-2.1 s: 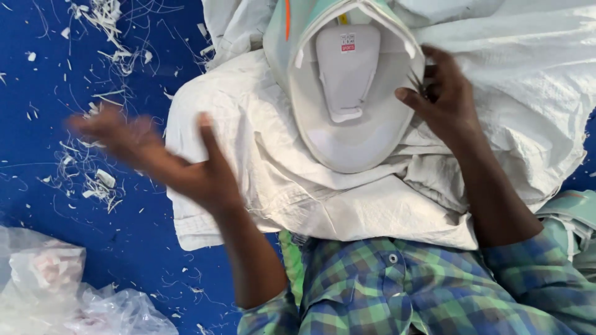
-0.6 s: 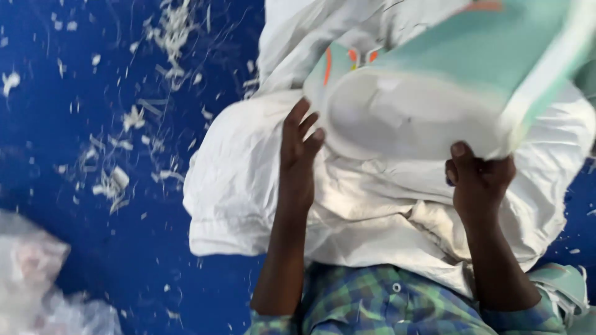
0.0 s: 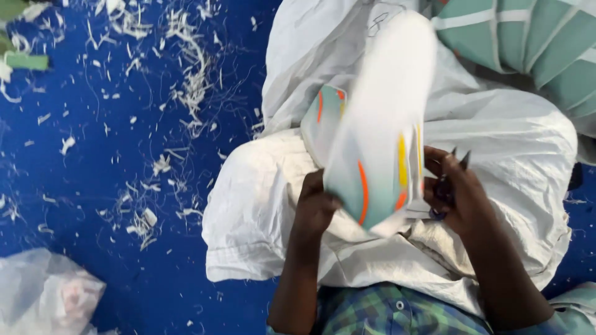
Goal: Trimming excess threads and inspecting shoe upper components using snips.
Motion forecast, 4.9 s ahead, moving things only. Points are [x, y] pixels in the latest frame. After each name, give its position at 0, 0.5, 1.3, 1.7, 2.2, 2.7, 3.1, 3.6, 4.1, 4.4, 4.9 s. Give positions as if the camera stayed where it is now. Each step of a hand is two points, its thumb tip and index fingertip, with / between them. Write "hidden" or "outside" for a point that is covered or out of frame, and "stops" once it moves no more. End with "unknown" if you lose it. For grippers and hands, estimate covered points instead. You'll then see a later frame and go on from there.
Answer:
mint and white shoe upper: [384, 135] [365, 142] [380, 139] [375, 183] [366, 140] [369, 150] [480, 256] hidden hidden hidden hidden
mint and white shoe upper: [326, 119] [326, 119] [326, 119] [326, 119] [326, 119] [326, 119] [326, 119] [326, 119] [339, 135] [352, 133] [353, 152]
dark metal thread snips: [449, 181] [433, 181] [465, 173] [465, 212] [430, 178] hidden hidden hidden [404, 152] [397, 190] [425, 190]
left hand: [331, 203]/[331, 176] [298, 170]/[317, 164] [308, 170]/[323, 147] [291, 166]/[319, 144] [316, 183]/[312, 149] [291, 176]/[310, 154] [305, 161]/[317, 143] [322, 168]/[321, 152] [325, 171]/[293, 150] [340, 179]/[300, 147] [352, 218]/[335, 193]
right hand: [445, 157]/[423, 145] [410, 178]/[409, 165] [447, 168]/[439, 146] [438, 193]/[427, 195] [409, 167]/[412, 151] [412, 180]/[415, 163] [532, 227]/[536, 209] [577, 145]/[573, 132] [381, 152]/[399, 126] [385, 169]/[383, 150] [413, 190]/[417, 171]

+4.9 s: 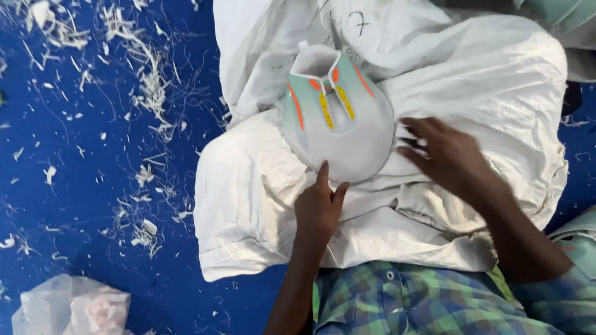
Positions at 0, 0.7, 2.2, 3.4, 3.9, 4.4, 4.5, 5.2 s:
mint and white shoe upper: [337, 116] [331, 115] [329, 115] [340, 110] [341, 113] [277, 63] [295, 74] [356, 151]
dark metal thread snips: [416, 144] [364, 128] [337, 128] [400, 104] [404, 105] [418, 119] [403, 123] [413, 133]
left hand: [346, 187]/[326, 164] [333, 115]/[326, 116] [319, 131]/[320, 128] [352, 111]/[350, 115] [374, 150]/[350, 99] [259, 146]/[255, 128] [280, 166]/[268, 145] [357, 169]/[333, 156]
right hand: [403, 147]/[406, 125] [361, 135]/[355, 114] [341, 134]/[342, 126] [388, 112]/[390, 87] [390, 109]/[391, 90] [405, 104]/[401, 90] [390, 115]/[385, 94] [391, 148]/[401, 118]

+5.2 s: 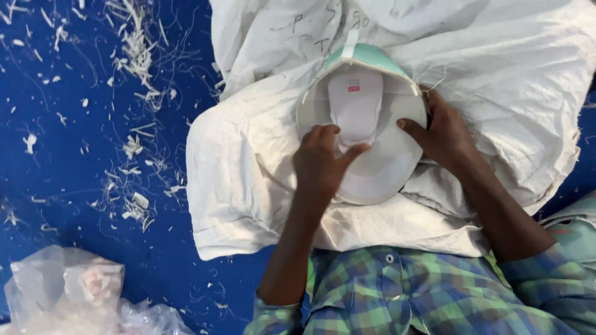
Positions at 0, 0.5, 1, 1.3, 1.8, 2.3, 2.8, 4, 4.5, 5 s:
dark metal thread snips: [426, 104] [419, 109] [395, 125] [370, 137] [366, 142] [354, 144] [358, 142] stops
left hand: [363, 145]/[338, 130] [377, 129]/[373, 119] [346, 118]/[346, 120] [349, 120]/[348, 121] [346, 120]/[346, 122] [323, 129]/[322, 131] [325, 152]/[321, 150] [300, 179]/[304, 176] [315, 181]/[316, 176] [304, 179]/[304, 175]
right hand: [401, 121]/[414, 87] [396, 126]/[409, 94] [388, 129]/[391, 104] [370, 147]/[375, 132] [368, 148]/[370, 139] [355, 151]/[360, 142] [357, 152]/[359, 136] stops

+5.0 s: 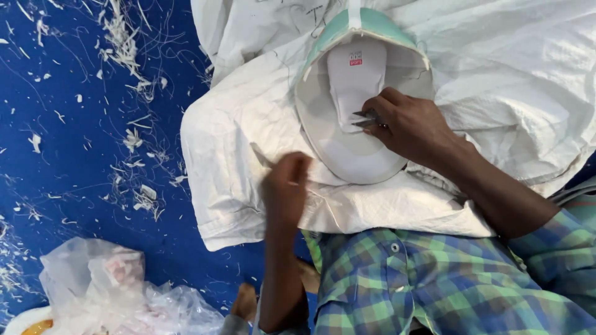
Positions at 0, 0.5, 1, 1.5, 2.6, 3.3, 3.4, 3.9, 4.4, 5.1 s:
mint and white shoe upper: [363, 96] [364, 95] [368, 93] [381, 99] [367, 107] [373, 105] [369, 98] [360, 105] [350, 103] [358, 92]
dark metal thread snips: [369, 119] [368, 118] [372, 117] [471, 74] [442, 90] [455, 76] [492, 89] [482, 67] [474, 70] [456, 82]
left hand: [307, 163]/[307, 159] [303, 105]/[256, 66] [220, 98]/[184, 81] [413, 75]/[408, 63] [417, 107]/[416, 103] [446, 119]/[430, 87] [434, 114]/[443, 90] [416, 141]/[419, 101] [423, 134]/[407, 94] [410, 152]/[399, 124]
right hand: [366, 129]/[370, 109] [367, 129]/[369, 109] [372, 128]/[376, 108] [457, 87]/[461, 57] [453, 103]/[438, 77] [433, 98]/[430, 78] [460, 108]/[456, 88] [460, 73]/[457, 57] [457, 77]/[450, 65] [440, 97]/[443, 70]

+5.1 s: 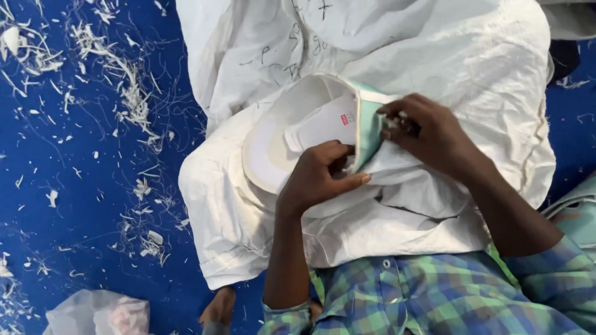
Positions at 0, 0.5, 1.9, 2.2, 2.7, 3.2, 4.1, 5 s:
mint and white shoe upper: [317, 135] [324, 136] [316, 125] [313, 123] [314, 124] [311, 126] [333, 108] [333, 125]
dark metal thread snips: [397, 121] [414, 137] [351, 162] [376, 144] [382, 138] [376, 139] [411, 159] [393, 140]
left hand: [366, 182]/[355, 159] [374, 173]/[358, 166] [316, 162]/[320, 170] [213, 154]/[148, 152] [330, 169]/[326, 164] [337, 143]/[333, 145] [359, 166]/[359, 130] [262, 147]/[219, 132]
right hand: [386, 134]/[384, 112] [385, 144]/[383, 117] [353, 172]/[345, 161] [363, 153]/[361, 132] [371, 144]/[371, 126] [366, 147]/[365, 130] [397, 175]/[395, 143] [376, 152]/[375, 135]

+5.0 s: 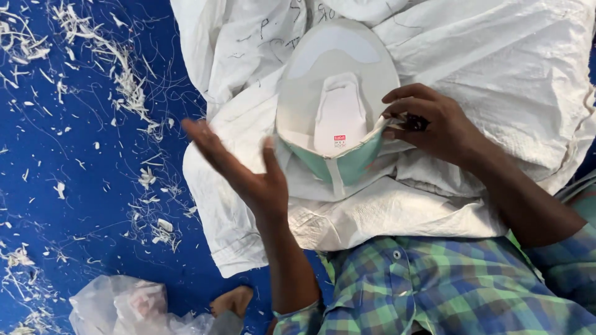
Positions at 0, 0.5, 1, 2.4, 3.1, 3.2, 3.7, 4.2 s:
mint and white shoe upper: [339, 107] [342, 107] [343, 107] [350, 93] [347, 92] stops
dark metal thread snips: [406, 121] [404, 115] [405, 121] [397, 114] [384, 122] [381, 123] stops
left hand: [260, 141]/[211, 128] [346, 127]/[342, 126] [215, 143]/[207, 141] [370, 138]/[368, 132] [355, 133]/[335, 93] [352, 143]/[340, 87] [352, 140]/[341, 83] [351, 143]/[345, 81]
right hand: [387, 135]/[386, 116] [385, 123]/[377, 105] [378, 143]/[378, 121] [386, 128]/[383, 94] [379, 137]/[384, 114] [376, 138]/[380, 115] [377, 139]/[380, 117] [369, 135]/[372, 121]

